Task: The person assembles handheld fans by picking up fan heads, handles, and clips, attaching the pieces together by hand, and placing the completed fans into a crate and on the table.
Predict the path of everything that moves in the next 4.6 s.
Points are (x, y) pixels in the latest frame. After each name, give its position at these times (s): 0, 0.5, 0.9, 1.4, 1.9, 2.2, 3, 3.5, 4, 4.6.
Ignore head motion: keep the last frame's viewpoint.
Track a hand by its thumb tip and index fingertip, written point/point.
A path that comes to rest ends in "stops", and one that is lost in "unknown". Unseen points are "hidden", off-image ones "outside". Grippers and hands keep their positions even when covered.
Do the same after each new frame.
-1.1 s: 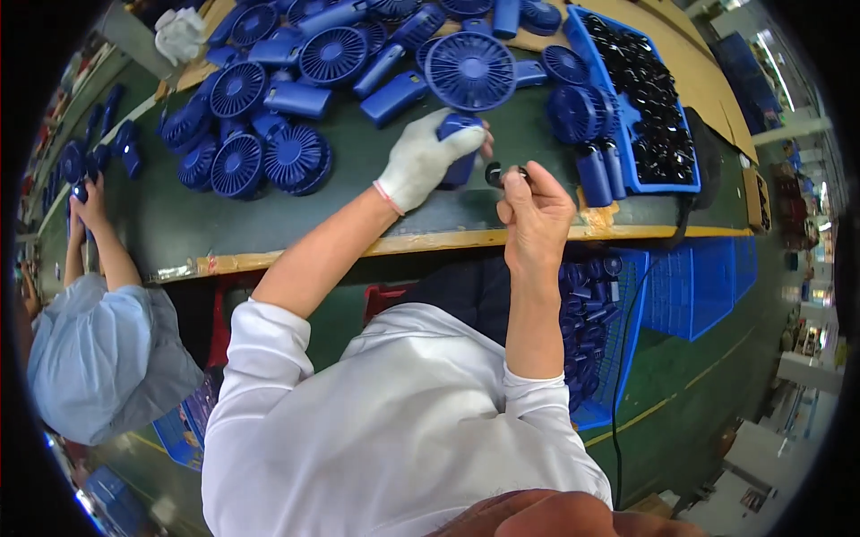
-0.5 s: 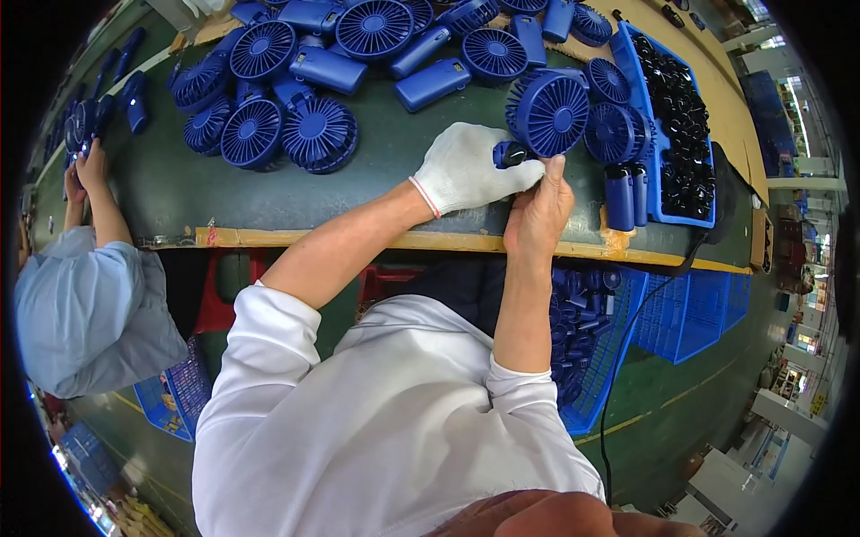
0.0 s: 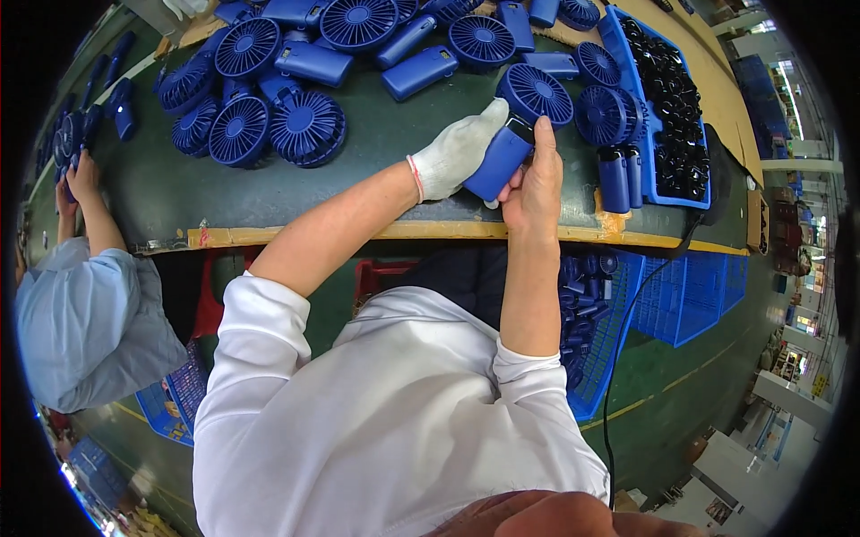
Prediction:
blue handheld fan: (517, 130) (570, 164) (576, 168) (593, 150) (594, 159) stops
blue handheld fan: (430, 20) (430, 20) (430, 20) (427, 18) (468, 104) (499, 132) (481, 77) (490, 95) (511, 124) (561, 147)
small black clip: (520, 129) (564, 167) (568, 166) (581, 165) (594, 165) stops
small black clip: hidden hidden hidden hidden hidden hidden (531, 81) (473, 106) (514, 126) (550, 150)
left hand: (502, 102)/(515, 166) (538, 174)/(547, 170) (539, 172)/(530, 150) (449, 89)/(440, 63) (464, 133)/(468, 91) (511, 161)/(488, 127) (471, 70)/(496, 107) (502, 113)/(480, 142) (498, 98)/(505, 160) (524, 147)/(536, 160)
right hand: (545, 121)/(512, 138) (577, 192)/(550, 131) (594, 199)/(548, 117) (570, 164)/(589, 154) (643, 136)/(648, 137) (673, 133)/(678, 127) (532, 96)/(539, 86) (520, 134)/(521, 128) (535, 108)/(500, 129) (589, 178)/(533, 103)

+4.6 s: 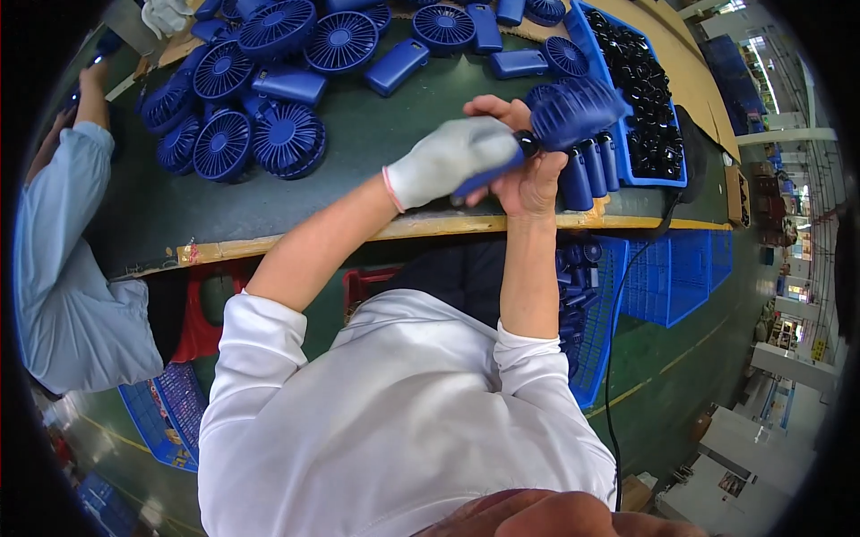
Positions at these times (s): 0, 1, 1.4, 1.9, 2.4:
blue handheld fan: (422, 47) (423, 46) (439, 130) (429, 147) (400, 121)
small black clip: (527, 142) (542, 153) stops
left hand: (502, 141)/(514, 153) (424, 74)/(395, 50) (430, 160)/(398, 128) (435, 161)/(396, 143) (386, 106)/(393, 137)
right hand: (566, 164)/(508, 98) (576, 136)/(586, 140) (630, 120)/(631, 120) (643, 108)/(647, 106) (637, 127)/(644, 123)

